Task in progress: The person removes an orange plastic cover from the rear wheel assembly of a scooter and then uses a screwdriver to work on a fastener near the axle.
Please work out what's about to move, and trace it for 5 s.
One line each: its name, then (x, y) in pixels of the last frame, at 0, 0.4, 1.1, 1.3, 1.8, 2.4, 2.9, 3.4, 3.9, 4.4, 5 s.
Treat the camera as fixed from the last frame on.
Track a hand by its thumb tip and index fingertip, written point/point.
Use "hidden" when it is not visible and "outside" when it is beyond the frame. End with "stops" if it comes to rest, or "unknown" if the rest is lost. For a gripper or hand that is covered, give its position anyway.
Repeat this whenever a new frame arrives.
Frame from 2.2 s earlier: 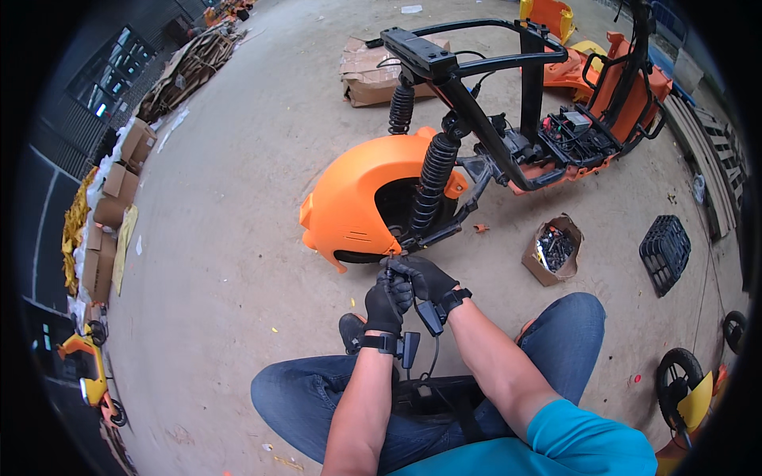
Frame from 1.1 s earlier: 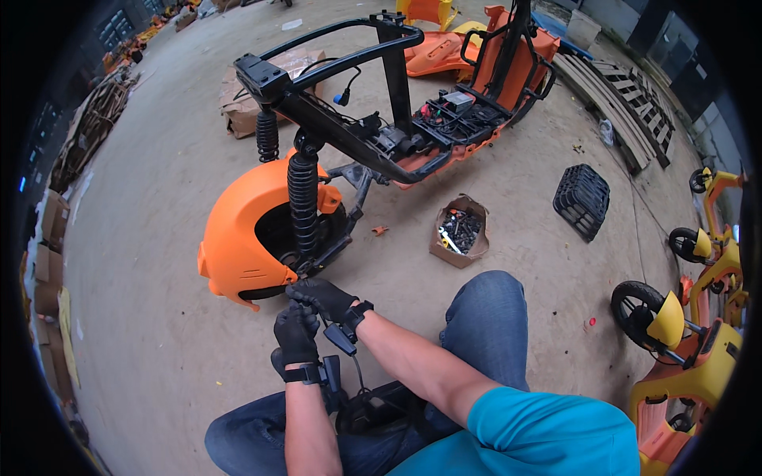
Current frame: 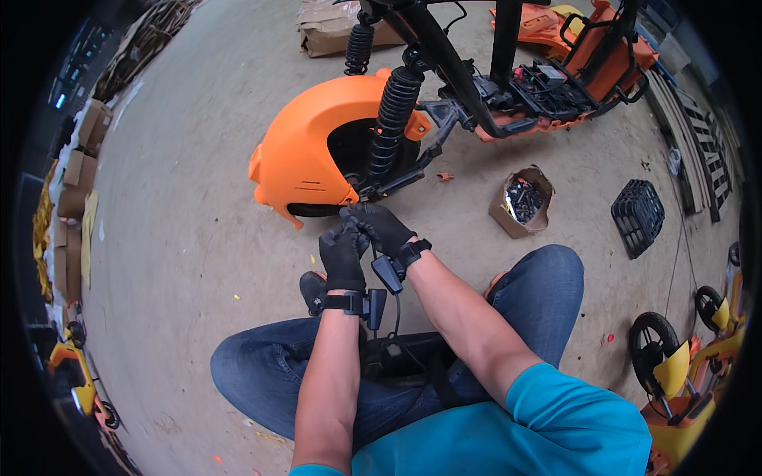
left hand: (347, 222)/(353, 223) (342, 224)/(352, 223) (346, 221)/(354, 221) (349, 223)/(352, 221) (355, 234)/(350, 228) (342, 228)/(350, 230) (348, 229)/(342, 225) (349, 228)/(340, 228) (347, 226)/(352, 225) (349, 227)/(339, 221) (351, 229)/(334, 222)

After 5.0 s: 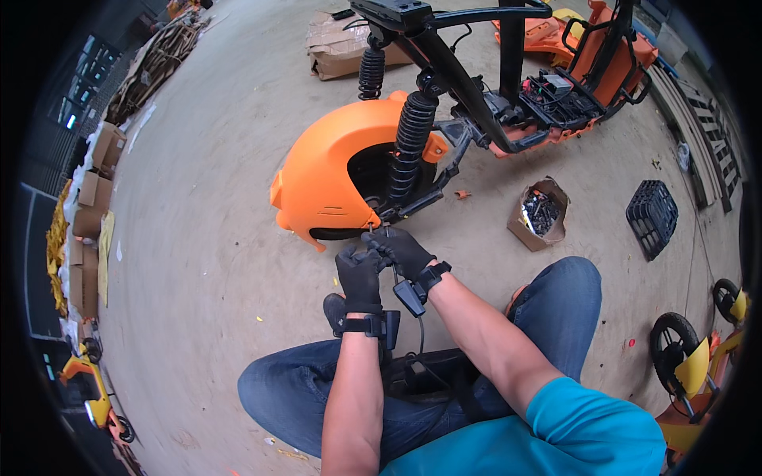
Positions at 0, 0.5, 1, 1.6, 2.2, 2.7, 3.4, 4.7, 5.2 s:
left hand: (373, 252)/(356, 245) (364, 248)/(356, 244) (363, 249)/(359, 249) (374, 251)/(368, 247) (376, 248)/(374, 246) (366, 248)/(376, 247) (370, 247)/(375, 245) (350, 248)/(361, 243) (334, 256)/(348, 254)
right hand: (369, 235)/(366, 240) (369, 235)/(364, 241) (368, 237)/(364, 242) (377, 229)/(370, 234) (372, 234)/(369, 237) (375, 235)/(368, 235) (372, 232)/(368, 236) (376, 225)/(375, 225) (368, 228)/(373, 225)

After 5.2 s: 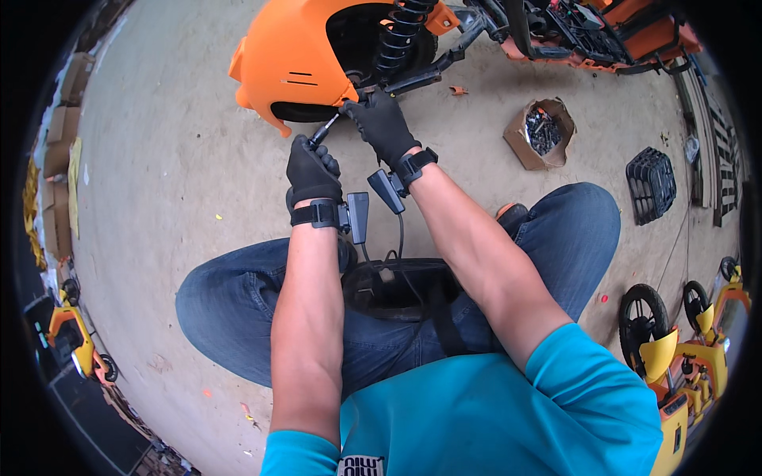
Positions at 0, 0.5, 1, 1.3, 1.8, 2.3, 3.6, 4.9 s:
orange plastic wheel cover: (295, 38) (297, 35) (298, 24) (299, 16) (290, 20) (305, 16) (291, 21) (291, 15)
black-handled screwdriver: (323, 132) (320, 148) (300, 122) (288, 112) (284, 116) (276, 118) (335, 133) (380, 132)
left hand: (301, 137)/(318, 135) (302, 117)/(306, 120) (262, 83)/(278, 93) (252, 74)/(267, 80) (247, 77)/(264, 84) (247, 73)/(259, 82) (311, 98)/(336, 100) (384, 138)/(390, 129)
right hand: (346, 105)/(352, 103) (348, 106)/(354, 96) (341, 102)/(349, 95) (331, 93)/(337, 84) (330, 92)/(335, 79) (337, 91)/(342, 79) (351, 85)/(348, 94) (391, 121)/(387, 126)

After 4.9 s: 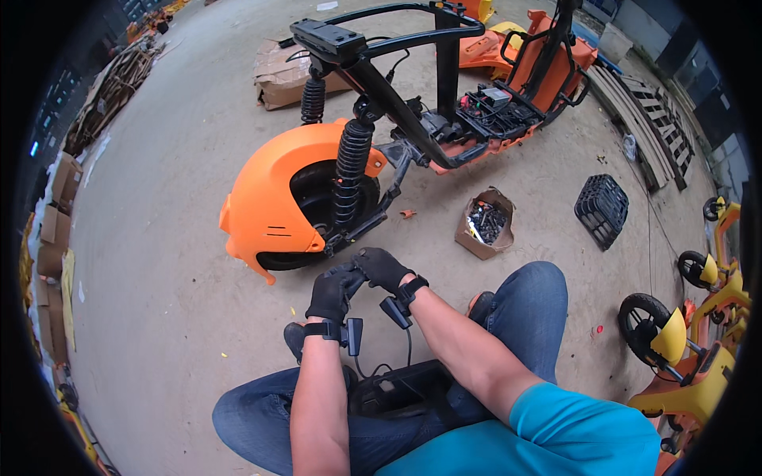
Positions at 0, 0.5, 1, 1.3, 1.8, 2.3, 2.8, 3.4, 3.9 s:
slim metal wrench: hidden (379, 289) (422, 264) (372, 243) (337, 250) hidden hidden (320, 232) (324, 239)
left hand: (352, 276)/(355, 268) (370, 279)/(375, 265) (319, 240)/(324, 241) (236, 222)/(239, 223) (250, 252)/(247, 259) (234, 244)/(239, 254) (241, 250)/(241, 260) (254, 264)/(231, 258) (249, 255)/(243, 251)
right hand: (354, 260)/(353, 264) (382, 255)/(371, 261) (438, 232)/(435, 229) (348, 196)/(338, 199) (299, 206)/(303, 214) (283, 214)/(289, 215) (281, 198)/(287, 192) (280, 194)/(281, 192) (284, 194)/(293, 202)

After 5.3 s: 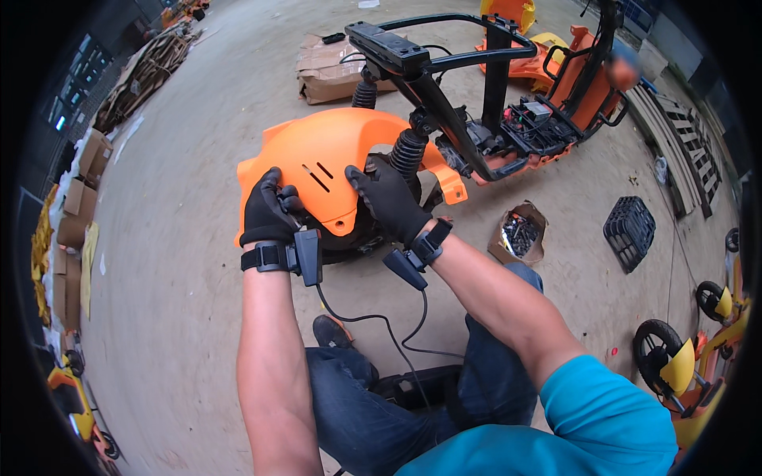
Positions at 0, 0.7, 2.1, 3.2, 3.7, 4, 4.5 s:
orange plastic wheel cover: (316, 152) (302, 125) (202, 156) (198, 123) (247, 109) (271, 100) (687, 120)
black-handled screwdriver: (292, 215) (272, 201) (200, 214) hidden hidden hidden hidden
slim metal wrench: hidden (471, 226) hidden (443, 229) (436, 227) (466, 245) (599, 241)
left hand: (275, 169)/(276, 178) (248, 146)/(247, 163) (163, 164)/(172, 171) (90, 250)/(71, 218) unknown
right hand: (349, 172)/(352, 176) (444, 172)/(441, 167) (404, 199)/(415, 204) (409, 156)/(375, 176) (424, 136)/(393, 144) (473, 126)/(444, 140) (625, 215)/(630, 206)

